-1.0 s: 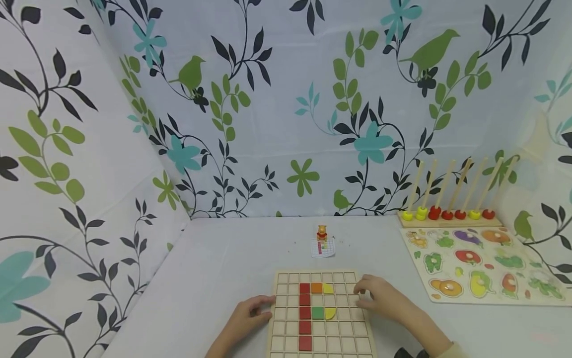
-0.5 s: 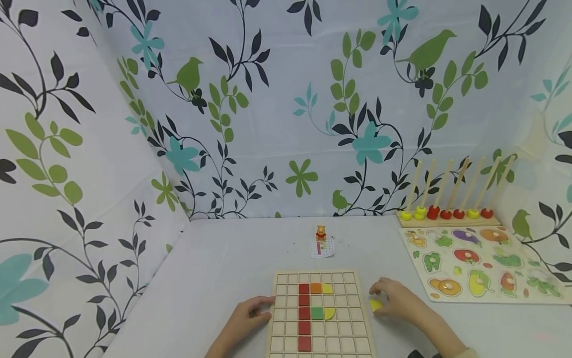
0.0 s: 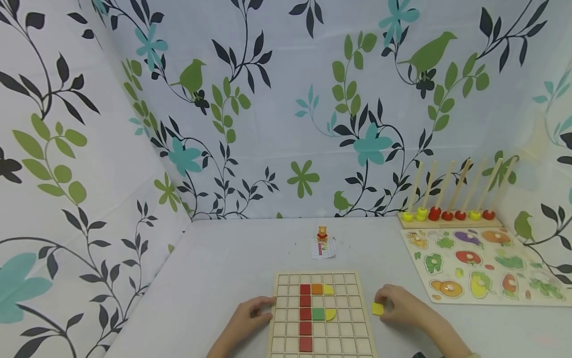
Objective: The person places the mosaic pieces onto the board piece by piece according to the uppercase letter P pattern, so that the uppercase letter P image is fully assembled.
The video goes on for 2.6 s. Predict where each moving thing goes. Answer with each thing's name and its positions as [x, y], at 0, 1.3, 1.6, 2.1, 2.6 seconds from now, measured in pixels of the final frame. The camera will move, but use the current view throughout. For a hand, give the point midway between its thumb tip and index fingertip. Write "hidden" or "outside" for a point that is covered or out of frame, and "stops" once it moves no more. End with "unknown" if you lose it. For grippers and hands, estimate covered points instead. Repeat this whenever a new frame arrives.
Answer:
yellow square mosaic tile: [377, 309] [340, 294] [334, 297] [333, 302] [331, 302]
right hand: [371, 311] [334, 294] [328, 297] stops

